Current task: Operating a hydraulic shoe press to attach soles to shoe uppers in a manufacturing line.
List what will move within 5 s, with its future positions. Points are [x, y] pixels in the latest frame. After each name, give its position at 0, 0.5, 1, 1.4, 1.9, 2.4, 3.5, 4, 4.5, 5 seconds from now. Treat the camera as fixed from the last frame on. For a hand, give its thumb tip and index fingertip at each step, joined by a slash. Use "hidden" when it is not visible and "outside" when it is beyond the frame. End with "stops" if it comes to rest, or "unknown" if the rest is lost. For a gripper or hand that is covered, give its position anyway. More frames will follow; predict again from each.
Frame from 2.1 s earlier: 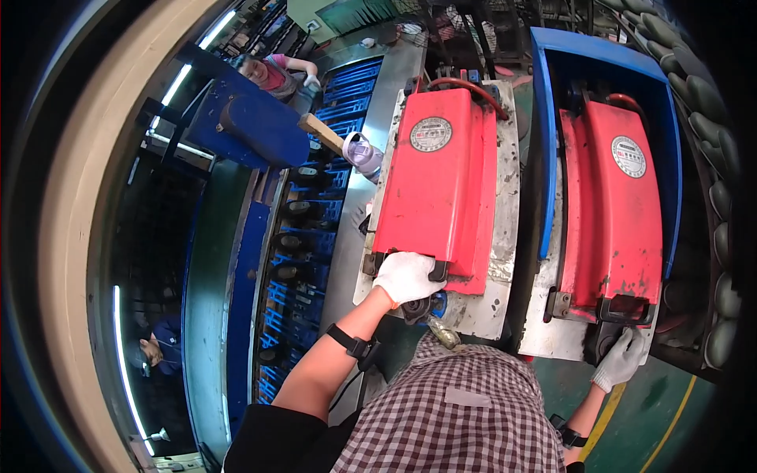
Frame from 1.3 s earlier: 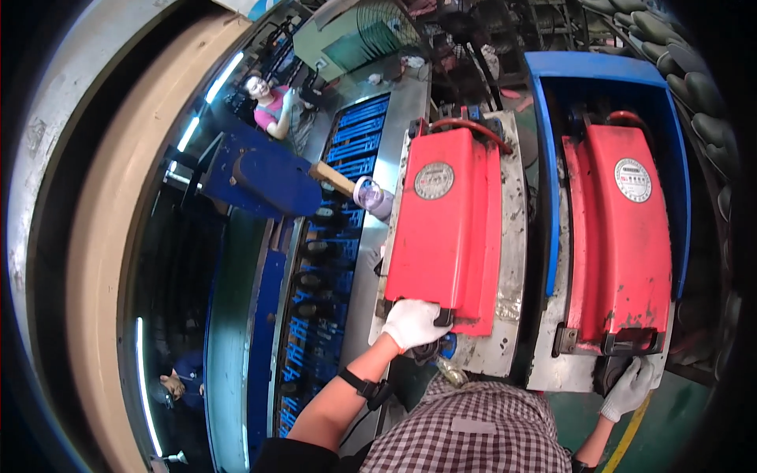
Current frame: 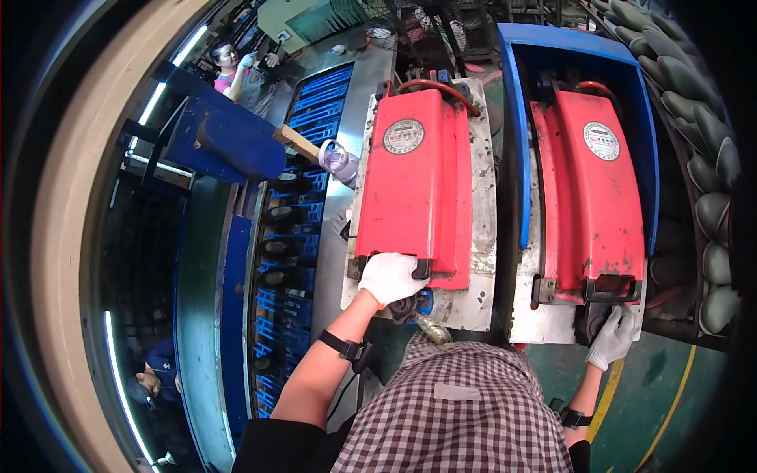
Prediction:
red press lid with grey round label: [412, 189] [412, 189] [412, 189] [412, 189] [412, 189] [397, 186] [317, 181] stops
black shoe on a last: hidden hidden hidden hidden hidden hidden [374, 234] [276, 309] [277, 298] [275, 294]
black shoe on a last: [265, 358] [265, 358] [265, 358] [265, 358] [265, 358] [265, 358] [265, 358] [265, 358] [276, 357] [284, 356]
brass-handled locking lever with blue base: [432, 330] [432, 330] [427, 322] [430, 336] [398, 344] [381, 330] stops
left hand: [429, 281]/[408, 273] [438, 283]/[415, 272] [440, 282]/[420, 269] [442, 282]/[421, 269] [444, 280]/[429, 267] [423, 261]/[408, 247] [321, 288]/[344, 272] [288, 309]/[294, 308] [269, 291]/[280, 298] [259, 352]/[271, 353]
right hand: [619, 309]/[622, 306] [619, 305]/[622, 298] [428, 319]/[446, 312] [429, 312]/[435, 324] [392, 329]/[400, 343] [392, 339]/[398, 342] [380, 254]/[385, 225] [384, 296]/[377, 277] [410, 290]/[404, 280] [419, 286]/[415, 277]

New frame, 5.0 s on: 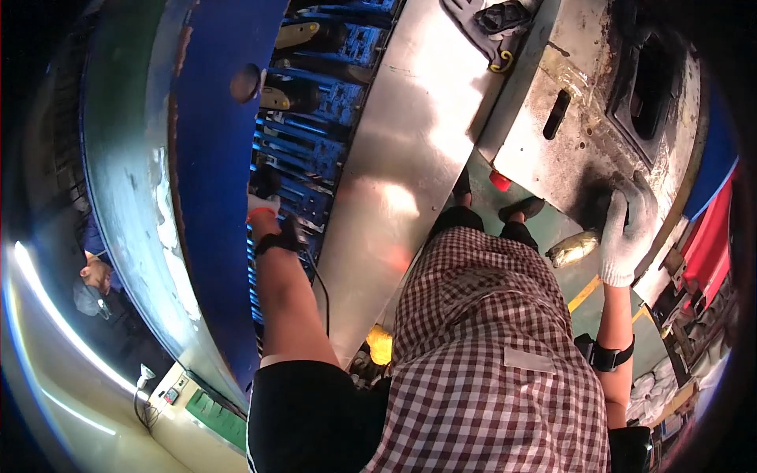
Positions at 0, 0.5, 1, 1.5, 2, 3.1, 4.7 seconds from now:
black shoe on a last: [265, 183] [278, 201] [563, 107] [634, 60] [662, 101] hidden hidden
brass-handled locking lever with blue base: [572, 250] [572, 250] [572, 250] [572, 250] [572, 250] [610, 250] [620, 265]
left hand: [232, 184]/[247, 180] [278, 212]/[279, 204] [495, 140]/[491, 106] unknown
right hand: [622, 194]/[622, 178] [608, 196]/[610, 183] [589, 164]/[589, 100] [620, 67]/[650, 55] [662, 155]/[664, 144] [587, 245]/[579, 246] [652, 321]/[652, 319]

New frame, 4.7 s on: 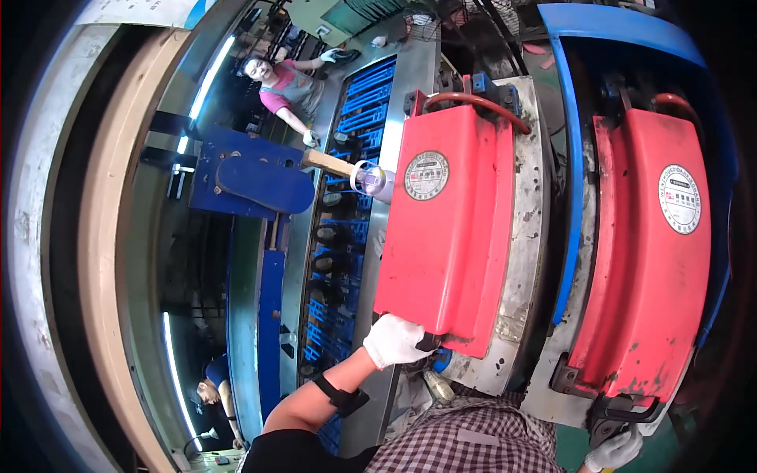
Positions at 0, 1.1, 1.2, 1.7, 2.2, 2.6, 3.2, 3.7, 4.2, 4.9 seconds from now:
left hand: [432, 343]/[423, 330] [431, 344]/[425, 332] [432, 345]/[424, 330] [431, 341]/[423, 328] [434, 341]/[422, 325] [440, 336]/[427, 320] [442, 334]/[424, 323] [439, 329]/[423, 314] [441, 328]/[426, 317] [440, 335]/[424, 316]
right hand: [630, 430]/[636, 427] [632, 424]/[636, 423] [631, 425]/[635, 424] [632, 422]/[633, 422] [635, 421]/[640, 411] [637, 416]/[642, 408] [638, 405]/[644, 398] [634, 412]/[640, 404] stops

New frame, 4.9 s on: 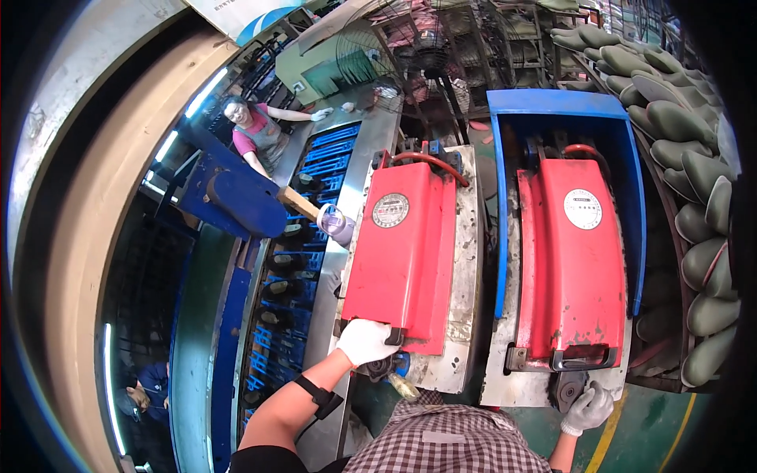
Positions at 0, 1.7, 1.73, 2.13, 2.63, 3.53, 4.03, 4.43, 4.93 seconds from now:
black shoe on a last: hidden hidden hidden hidden hidden [502, 328] [298, 359] [284, 348] [278, 332]
brass-handled locking lever: hidden hidden hidden [593, 394] [541, 422] [520, 419] [507, 416] stops
left hand: [397, 348]/[381, 333] [400, 339]/[387, 332] [400, 338]/[388, 332] [402, 331]/[390, 311] [566, 381]/[591, 367] [418, 367]/[423, 309] [287, 368]/[294, 353] [279, 339]/[281, 340] [263, 353]/[256, 364]
right hand: [594, 387]/[597, 383] [597, 378]/[599, 375] [597, 378]/[599, 375] [592, 379]/[593, 384] [544, 419]/[555, 414] [535, 359]/[527, 318] [370, 383]/[356, 358] [411, 381]/[397, 364] [425, 381]/[408, 363]

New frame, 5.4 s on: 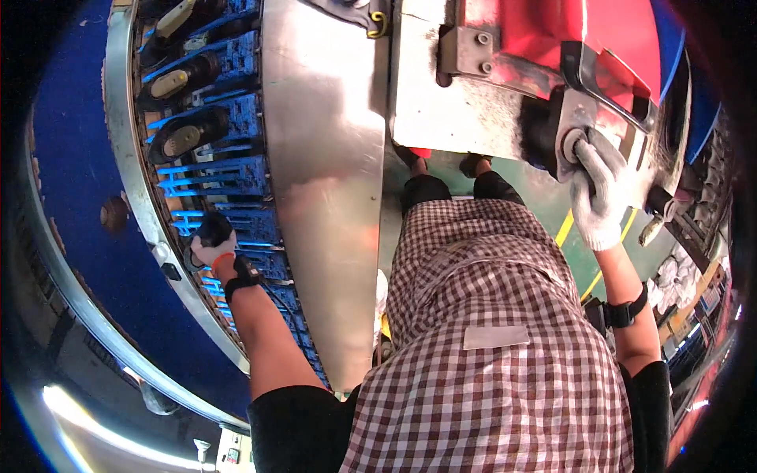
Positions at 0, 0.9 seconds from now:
black shoe on a last: [212, 234] [629, 113]
left hand: [193, 232]/[203, 220] [568, 198]/[560, 94]
right hand: [584, 174]/[580, 145] [590, 207]/[589, 133]

